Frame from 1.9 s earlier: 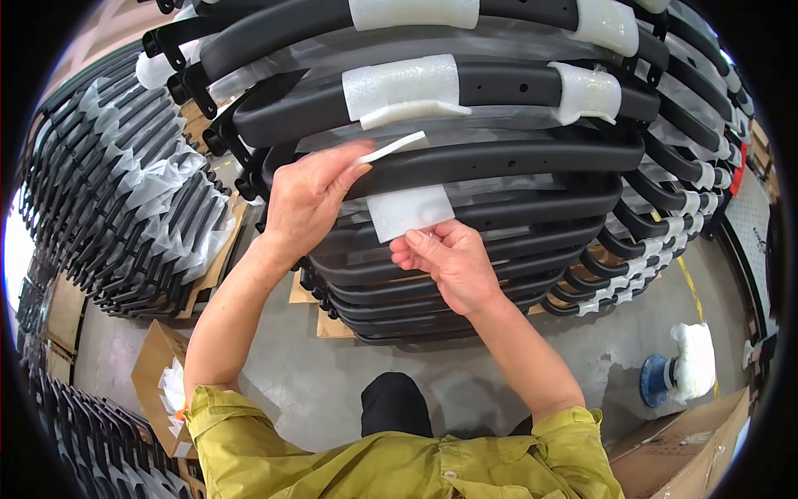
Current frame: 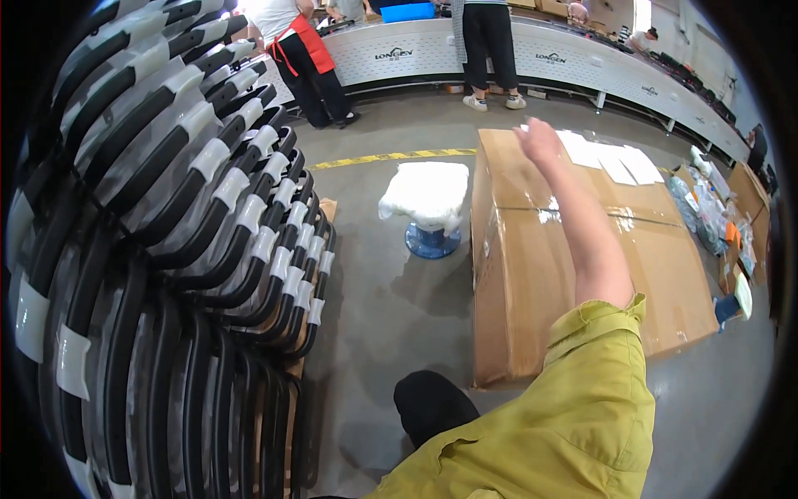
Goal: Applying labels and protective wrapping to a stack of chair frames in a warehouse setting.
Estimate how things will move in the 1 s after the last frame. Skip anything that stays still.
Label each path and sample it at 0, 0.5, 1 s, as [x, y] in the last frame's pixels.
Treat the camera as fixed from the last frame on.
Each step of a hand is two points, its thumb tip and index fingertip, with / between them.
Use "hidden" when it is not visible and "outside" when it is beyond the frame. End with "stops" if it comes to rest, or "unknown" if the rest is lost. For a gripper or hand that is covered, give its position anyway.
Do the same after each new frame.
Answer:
white foam wrap sheet: [526, 130] [531, 130] [265, 441]
right hand: [510, 132]/[525, 131] [527, 132]/[535, 126] [281, 401]/[260, 404]

